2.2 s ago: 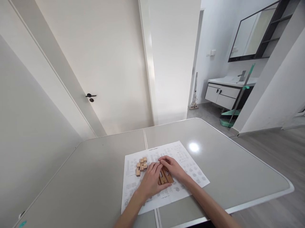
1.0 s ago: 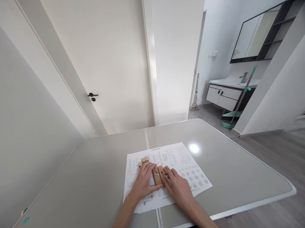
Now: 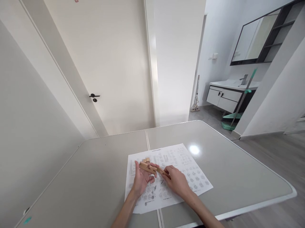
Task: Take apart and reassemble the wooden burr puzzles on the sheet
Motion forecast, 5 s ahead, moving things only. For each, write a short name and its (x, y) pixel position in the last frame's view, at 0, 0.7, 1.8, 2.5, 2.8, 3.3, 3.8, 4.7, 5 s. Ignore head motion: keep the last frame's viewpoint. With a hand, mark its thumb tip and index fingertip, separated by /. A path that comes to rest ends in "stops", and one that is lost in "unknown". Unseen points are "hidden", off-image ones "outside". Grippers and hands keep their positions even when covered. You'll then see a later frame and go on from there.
dark wooden slat with side notch: (148, 168) (155, 171) (160, 171) (160, 171) (160, 171) stops
dark slotted wooden slat: (162, 172) (165, 167) (165, 168) (166, 168) (164, 169) (164, 170) stops
left hand: (138, 160)/(155, 167) (157, 169)/(160, 173) (158, 170)/(161, 172) (159, 171)/(161, 173) (159, 171)/(161, 174) (159, 171)/(159, 175) (159, 172)/(159, 175) (159, 172)/(159, 176) (159, 173)/(158, 177)
right hand: (166, 174)/(166, 177) (164, 170)/(163, 170) (166, 173)/(163, 160) (166, 172)/(162, 160) (165, 174)/(161, 161) (165, 175)/(161, 162) stops

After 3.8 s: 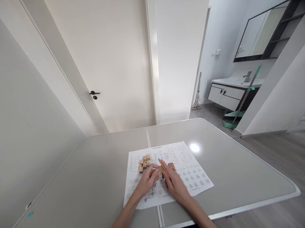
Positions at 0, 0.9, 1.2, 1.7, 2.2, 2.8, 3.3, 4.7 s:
dark wooden slat with side notch: (159, 170) (159, 171) (159, 171) (160, 174) (160, 174) (159, 175) (159, 176) (153, 163)
dark slotted wooden slat: (163, 167) (163, 168) (163, 169) (161, 170) (162, 171) (161, 170) (161, 171) (153, 160)
left hand: (159, 170)/(159, 173) (158, 170)/(159, 173) (159, 171)/(158, 175) (160, 170)/(159, 174) (160, 170)/(159, 175) (158, 170)/(158, 175) (160, 171)/(160, 175) (151, 162)/(154, 165)
right hand: (165, 173)/(160, 159) (164, 174)/(159, 161) (163, 175)/(159, 161) (164, 175)/(158, 163) (164, 176)/(158, 163) (164, 174)/(157, 163) (163, 177)/(157, 164) (169, 170)/(168, 168)

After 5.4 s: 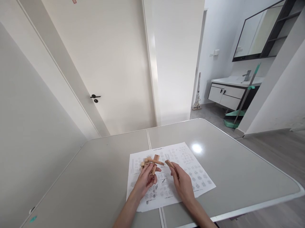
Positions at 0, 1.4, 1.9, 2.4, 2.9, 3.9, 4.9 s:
dark wooden slat with side notch: (155, 163) (160, 172) (161, 169) (162, 169) (162, 170) (163, 168) (164, 168)
dark slotted wooden slat: (156, 162) (160, 168) stops
dark slotted wooden slat: (171, 167) (164, 169) (161, 167) (162, 167) stops
left hand: (153, 163)/(156, 167) (158, 170)/(156, 178) (157, 169)/(158, 177) (159, 173)/(158, 179) (160, 176)/(159, 181) (161, 172)/(159, 179) (156, 167)/(160, 178)
right hand: (173, 169)/(169, 165) (168, 171)/(162, 168) (168, 171)/(167, 169) (168, 171)/(168, 173) (168, 171)/(167, 172) (170, 170)/(168, 169) (167, 172)/(166, 177)

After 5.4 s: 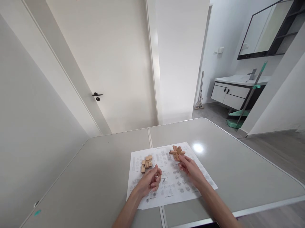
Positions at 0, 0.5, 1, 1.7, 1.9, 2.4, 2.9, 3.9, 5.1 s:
dark wooden slat with side notch: (177, 153) (187, 149) (186, 150) (187, 153) stops
dark slotted wooden slat: (177, 153) (186, 149) (186, 151) (186, 153) stops
dark slotted wooden slat: (178, 153) (186, 149) (186, 150) (186, 153) stops
pale notched wooden block: (143, 167) (143, 167) (143, 167) (143, 167) (143, 167) (144, 163) (150, 162) (153, 162) (154, 165)
pale notched wooden block: (147, 162) (147, 162) (147, 162) (147, 162) (147, 162) (147, 162) (152, 164) (161, 167) (161, 167)
pale notched wooden block: (151, 161) (151, 161) (151, 161) (151, 161) (151, 161) (150, 161) (156, 162) (164, 159) (163, 155)
left hand: (158, 166)/(160, 176) (160, 168)/(160, 176) (160, 168)/(160, 177) (162, 171)/(160, 179) (153, 164)/(152, 173) (142, 157)/(144, 157) (151, 155)/(156, 157) (156, 171)/(155, 156) (156, 173)/(153, 160)
right hand: (180, 155)/(177, 159) (186, 150)/(188, 155) (185, 152)/(188, 156) (187, 158)/(189, 159) (190, 162)/(193, 159) (184, 181)/(182, 178) (182, 181)/(181, 180) (165, 165)/(165, 153) (163, 158)/(162, 151)

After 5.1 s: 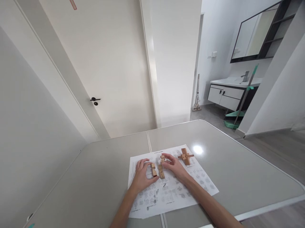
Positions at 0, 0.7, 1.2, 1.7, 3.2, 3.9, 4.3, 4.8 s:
pale notched wooden block: (154, 170) (156, 168) (155, 168) (156, 169) (157, 166) (159, 169) (159, 169) (160, 174)
pale notched wooden block: (163, 159) (162, 162) (159, 166) (160, 167) (159, 164) (159, 165) (159, 165) (160, 168)
left hand: (156, 178)/(153, 165) (158, 174)/(155, 162) (157, 172)/(156, 162) (157, 172)/(159, 163) (158, 170)/(155, 159) (161, 176)/(157, 162) (161, 177)/(158, 161) (157, 167)/(159, 165)
right hand: (163, 163)/(162, 155) (161, 167)/(161, 158) (158, 172)/(160, 162) (158, 172)/(159, 162) (164, 163)/(159, 157) (162, 164)/(162, 164) (163, 163)/(162, 164) (160, 168)/(162, 168)

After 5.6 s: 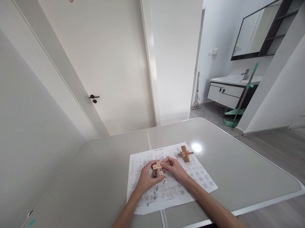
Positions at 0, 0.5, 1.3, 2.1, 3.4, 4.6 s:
pale notched wooden block: (160, 170) (160, 171) (146, 160) (147, 159) (155, 164) (157, 166)
pale notched wooden block: (155, 174) (155, 174) (155, 170) (160, 161) (157, 166) (158, 167)
pale notched wooden block: (158, 166) (158, 167) (147, 157) (148, 157) (155, 161) (156, 166)
left hand: (163, 177)/(160, 162) (164, 178)/(161, 163) (151, 161)/(147, 155) (153, 162)/(148, 155) (160, 170)/(155, 156) (161, 173)/(157, 159)
right hand: (162, 163)/(164, 165) (162, 164)/(163, 166) (158, 178)/(154, 164) (159, 167)/(160, 157) (162, 167)/(156, 161) (162, 161)/(167, 173)

